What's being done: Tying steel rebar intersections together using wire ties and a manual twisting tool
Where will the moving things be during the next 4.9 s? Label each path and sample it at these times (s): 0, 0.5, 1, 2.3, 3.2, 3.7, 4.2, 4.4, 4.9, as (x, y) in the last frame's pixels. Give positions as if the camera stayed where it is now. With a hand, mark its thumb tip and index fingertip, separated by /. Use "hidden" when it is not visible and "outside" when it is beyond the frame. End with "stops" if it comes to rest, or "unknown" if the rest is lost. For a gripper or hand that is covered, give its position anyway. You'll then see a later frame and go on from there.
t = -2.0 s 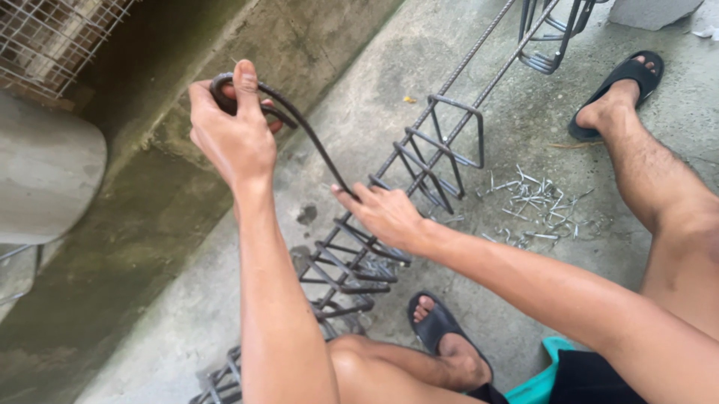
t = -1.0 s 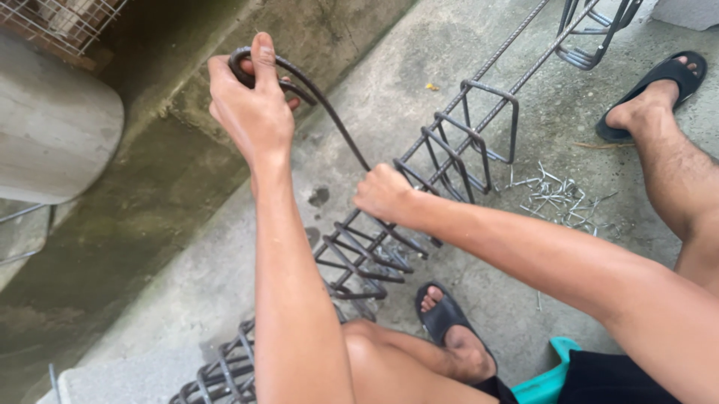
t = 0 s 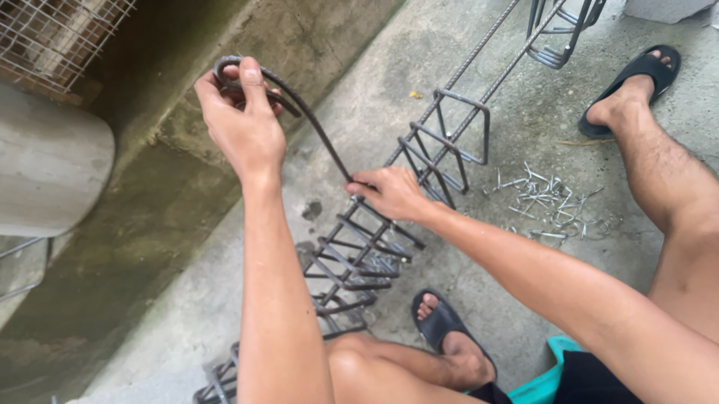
bent rebar twisting tool with loop handle: (297, 101) (305, 101) (280, 119) (399, 212) (436, 205) (428, 196) (430, 193) (430, 187) (428, 195)
short silver wire tie: (354, 196) (353, 196) (356, 200) (397, 224) stops
left hand: (249, 62)/(241, 73) (273, 58)/(253, 81) (235, 73)/(221, 98) (382, 253)/(396, 245) (432, 238)/(426, 251) (426, 232)/(419, 244) stops
right hand: (353, 189)/(354, 188) (351, 190)/(355, 191) (351, 191)/(356, 196) (459, 164)/(447, 155) (535, 257)/(521, 243) (521, 260)/(521, 242) (514, 259)/(510, 247) (519, 251)/(516, 242) (497, 279)/(493, 272)

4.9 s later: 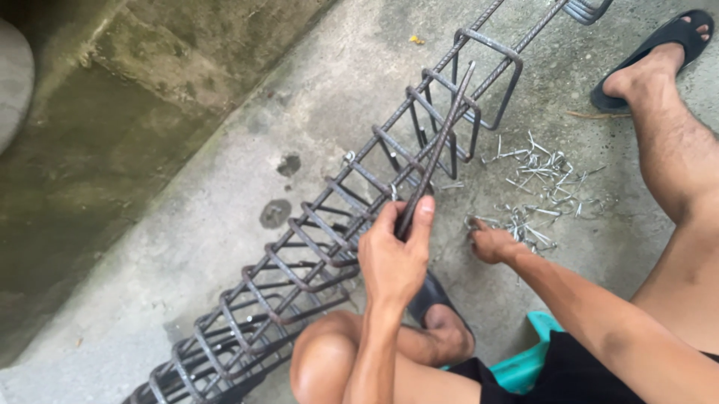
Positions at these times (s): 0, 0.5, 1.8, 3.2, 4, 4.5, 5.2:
bent rebar twisting tool with loop handle: (433, 160) (395, 173) (465, 183) (491, 191) (513, 237) (504, 251) (482, 197)
short silver wire tie: (472, 224) (487, 215) (481, 221) (514, 175) hidden hidden (503, 214)
left hand: (429, 205)/(419, 215) (404, 202)/(398, 191) (478, 232)/(479, 255) (492, 238)/(491, 241) (496, 269)/(484, 267) (490, 275)/(468, 282) (476, 244)/(478, 269)
right hand: (474, 248)/(470, 240) (485, 215)/(484, 215) (484, 216)/(482, 245) (505, 199)/(486, 204) (505, 262)/(516, 250) (494, 274)/(507, 274) (521, 194)/(496, 189)

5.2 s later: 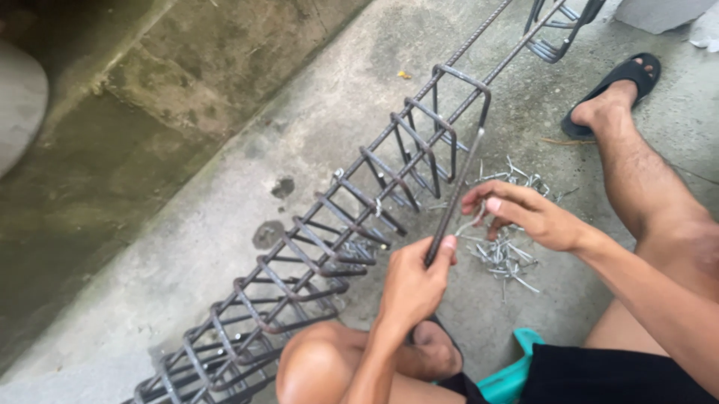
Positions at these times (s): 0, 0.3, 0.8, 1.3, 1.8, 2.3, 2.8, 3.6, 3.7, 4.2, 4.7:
bent rebar twisting tool with loop handle: (452, 204) (458, 203) (477, 194) (475, 197) (471, 204) (470, 200) (468, 200) (451, 192) (442, 192) (444, 197) (418, 200)
short silver wire tie: (472, 220) (461, 227) (482, 232) (484, 234) hidden hidden hidden (463, 221) (468, 211) (483, 174) (440, 231)
left hand: (448, 246)/(451, 269) (456, 243)/(463, 255) (474, 250)/(482, 261) (476, 242)/(480, 261) (468, 246)/(475, 266) (466, 245)/(474, 256) (466, 243)/(473, 254) (453, 240)/(465, 247) (446, 240)/(459, 246) (446, 239)/(445, 227) (432, 237)/(437, 235)
right hand: (487, 203)/(466, 200) (485, 189)/(467, 205) (511, 178)/(516, 194) (536, 165)/(528, 193) (494, 197)/(499, 235) (504, 175)/(523, 210) (513, 170)/(534, 202) (487, 171)/(473, 178) (487, 172)/(466, 180) (486, 177)/(467, 179) (449, 240)/(442, 238)

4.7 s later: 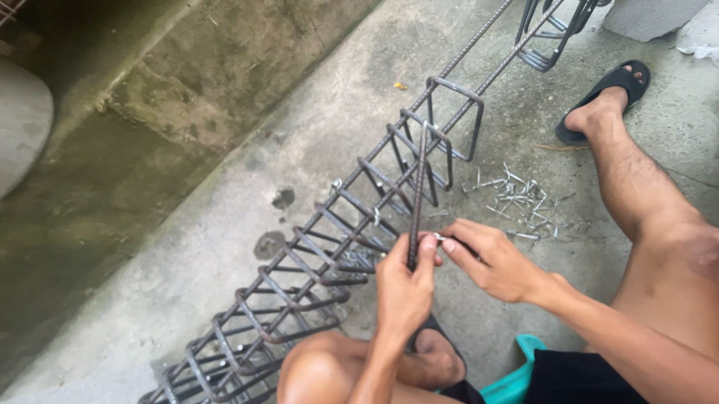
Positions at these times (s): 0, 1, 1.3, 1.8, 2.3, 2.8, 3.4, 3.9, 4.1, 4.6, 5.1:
bent rebar twisting tool with loop handle: (417, 208) (412, 269) (394, 224) (398, 198) (394, 199) (386, 193) (390, 198) (387, 195) (393, 186) (393, 200) (393, 200)
short silver wire tie: (439, 238) (413, 186) (407, 174) (400, 191) (402, 185) (397, 183) (398, 182) (396, 183) (397, 180) (401, 189) (403, 181)
left hand: (431, 244)/(436, 242) (426, 311)/(412, 296) (401, 278)/(395, 261) (407, 247)/(392, 230) (400, 248)/(388, 229) (400, 248)/(383, 231) (402, 248)/(386, 232) (400, 244)/(386, 229) (405, 242)/(389, 223) (395, 247)/(384, 230) (396, 247)/(385, 228)
right hand: (448, 247)/(442, 244) (421, 187)/(423, 191) (418, 184)/(417, 198) (407, 192)/(411, 209) (415, 187)/(421, 195) (404, 185)/(412, 201) (403, 186)/(415, 193) (401, 185)/(413, 194) (402, 182)/(413, 190) (411, 192)/(416, 205) (419, 186)/(420, 196)

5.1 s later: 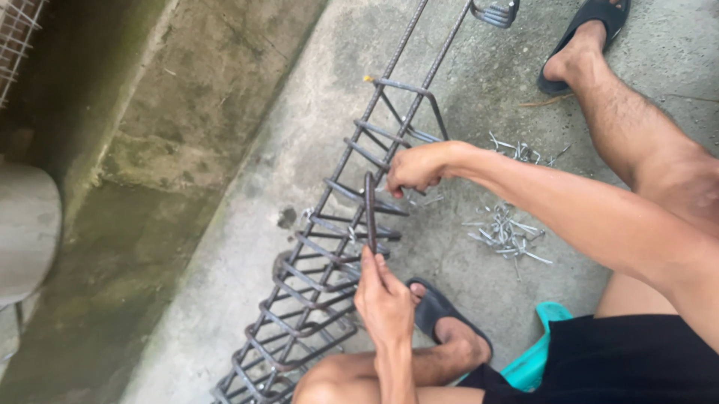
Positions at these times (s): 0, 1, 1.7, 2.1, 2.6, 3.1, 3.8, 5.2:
bent rebar twisting tool with loop handle: (371, 215) (356, 228) (371, 215) (373, 213) (350, 212) (352, 210) (355, 207) (323, 231)
left hand: (383, 265)/(370, 246) (377, 273)/(370, 255) (388, 264)/(375, 247) (388, 265)/(376, 247) (371, 266)/(355, 247) (372, 264)/(359, 243) (375, 261)/(358, 241) (338, 275)/(334, 259)
right hand: (401, 189)/(404, 199) (386, 192)/(387, 213) (391, 188)/(398, 203) (390, 191)/(397, 206) (389, 191)/(396, 207) (394, 193)/(399, 210) (390, 191)/(396, 207) (391, 193)/(385, 205)

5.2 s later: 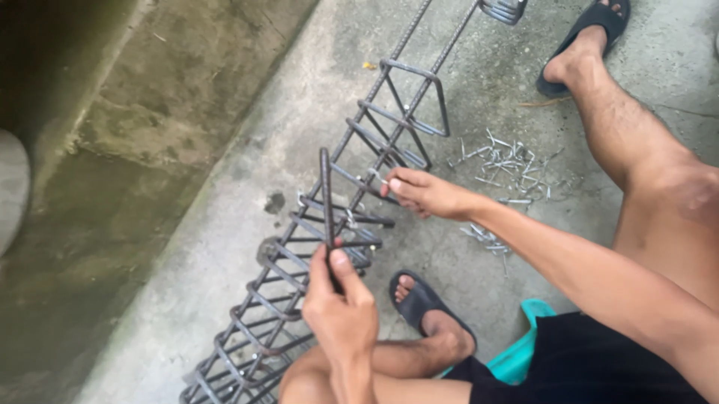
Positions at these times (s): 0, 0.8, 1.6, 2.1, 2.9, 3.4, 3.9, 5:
bent rebar twisting tool with loop handle: (328, 213) (312, 235) (302, 253) stops
short silver wire tie: (377, 177) (409, 244) (440, 253) (414, 224) (431, 237) (431, 247) (425, 254) (443, 278)
left hand: (339, 259)/(336, 244) (325, 258)/(317, 240) (413, 263)/(412, 261) (401, 241)/(390, 217) (400, 258)/(413, 267) (419, 271)/(427, 265) (445, 305)/(429, 229) (447, 284)/(433, 237)
right hand: (392, 183)/(385, 196) (433, 245)/(448, 263) (629, 6)/(584, 13) (623, 0)/(579, 15) outside/(579, 10) (621, 1)/(575, 17) (430, 262)/(460, 285) (427, 259)/(425, 271)

